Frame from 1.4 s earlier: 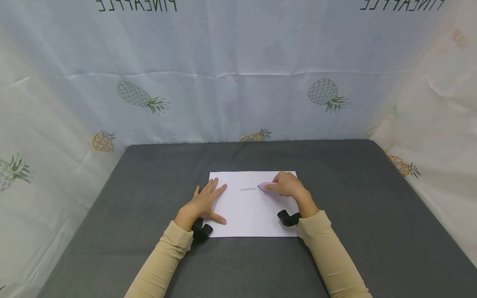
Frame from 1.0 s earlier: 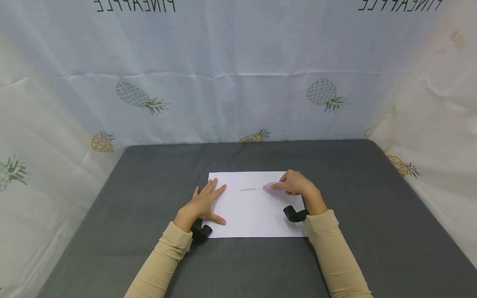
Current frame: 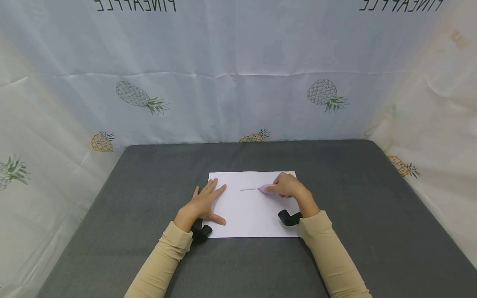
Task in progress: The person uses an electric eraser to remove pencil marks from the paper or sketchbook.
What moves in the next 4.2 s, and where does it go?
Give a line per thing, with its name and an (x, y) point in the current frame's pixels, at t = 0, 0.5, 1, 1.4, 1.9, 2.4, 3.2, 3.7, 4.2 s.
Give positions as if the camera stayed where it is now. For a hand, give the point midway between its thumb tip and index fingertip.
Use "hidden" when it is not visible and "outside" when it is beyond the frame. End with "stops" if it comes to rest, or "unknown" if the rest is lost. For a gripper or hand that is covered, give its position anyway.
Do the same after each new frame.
lavender electric eraser: (268, 190) (266, 191) (265, 191) (263, 191) (265, 191) (267, 193) (270, 197) (269, 195) (270, 200)

